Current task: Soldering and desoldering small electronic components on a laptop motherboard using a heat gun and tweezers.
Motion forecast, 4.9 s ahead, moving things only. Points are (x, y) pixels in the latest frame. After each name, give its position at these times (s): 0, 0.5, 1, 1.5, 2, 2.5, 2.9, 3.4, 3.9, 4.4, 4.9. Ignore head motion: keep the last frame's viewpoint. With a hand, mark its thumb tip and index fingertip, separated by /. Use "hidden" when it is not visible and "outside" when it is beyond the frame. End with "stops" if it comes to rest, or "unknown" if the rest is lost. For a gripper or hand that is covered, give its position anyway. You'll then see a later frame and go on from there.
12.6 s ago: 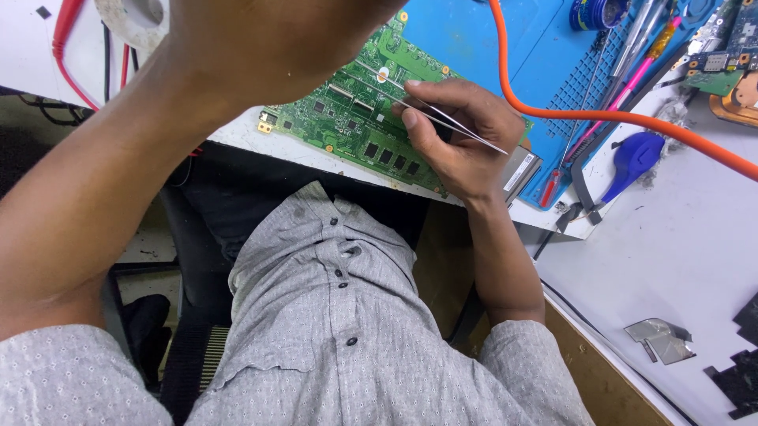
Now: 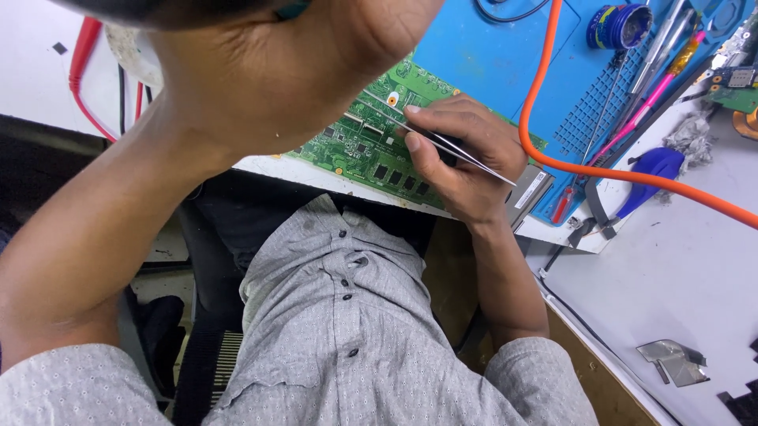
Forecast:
black heat gun: hidden hidden (223, 2) (369, 55) (419, 36) (443, 33) (426, 37) (397, 46) (384, 50) stops

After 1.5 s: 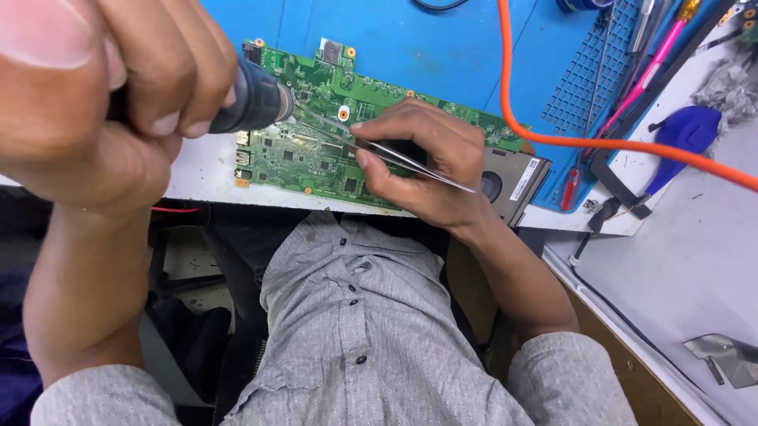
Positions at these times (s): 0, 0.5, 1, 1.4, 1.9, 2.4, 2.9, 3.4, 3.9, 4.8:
black heat gun: (243, 97) (237, 85) (230, 88) (230, 89) (236, 93) stops
left hand: (108, 13)/(146, 110) (82, 24)/(110, 127) unknown

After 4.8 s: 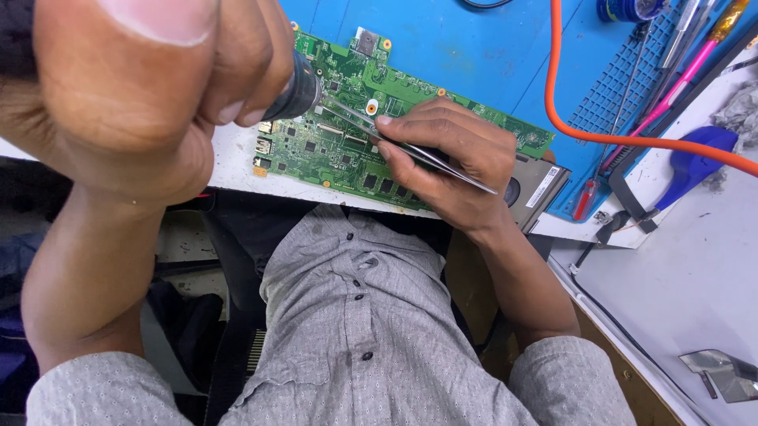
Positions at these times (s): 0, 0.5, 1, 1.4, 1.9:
black heat gun: (298, 86) (291, 100) (282, 106) (255, 104) (150, 25)
metal tweezers: (410, 148) (420, 145) (488, 84) (497, 86) (428, 327)
tiny black chip: (324, 102) (331, 92) (397, 15) (401, 20) hidden
left hand: (50, 77)/(198, 100) (125, 64)/(153, 128) (9, 68)/(184, 82) outside/(193, 79) outside/(254, 76)
right hand: (376, 141)/(385, 128) (389, 138)/(396, 126) (470, 75)/(480, 56) (470, 79)/(488, 53) (405, 312)/(404, 308)

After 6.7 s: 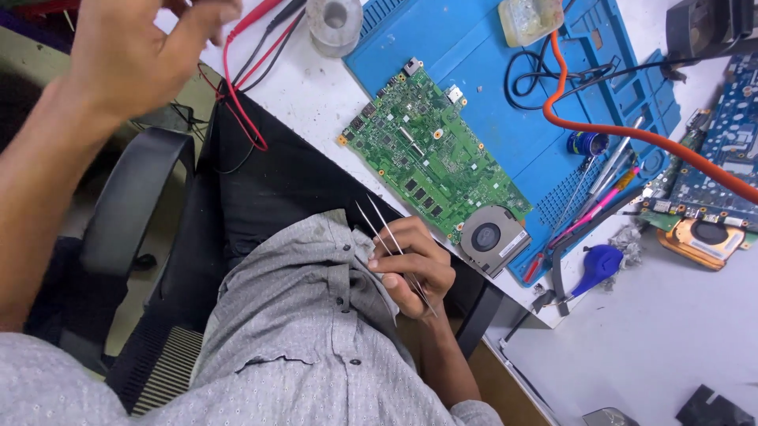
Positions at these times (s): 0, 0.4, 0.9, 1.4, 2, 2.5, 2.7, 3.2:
metal tweezers: (398, 257) (429, 245) (447, 235) (441, 230) (468, 221) (469, 222) (458, 230) (453, 238)
right hand: (386, 272)/(371, 266) (425, 261)/(401, 256) (427, 254)/(420, 243) (410, 243)/(414, 234) (440, 235)/(439, 233) (446, 243)/(440, 238) (439, 250)/(432, 244) (439, 260)/(426, 251)

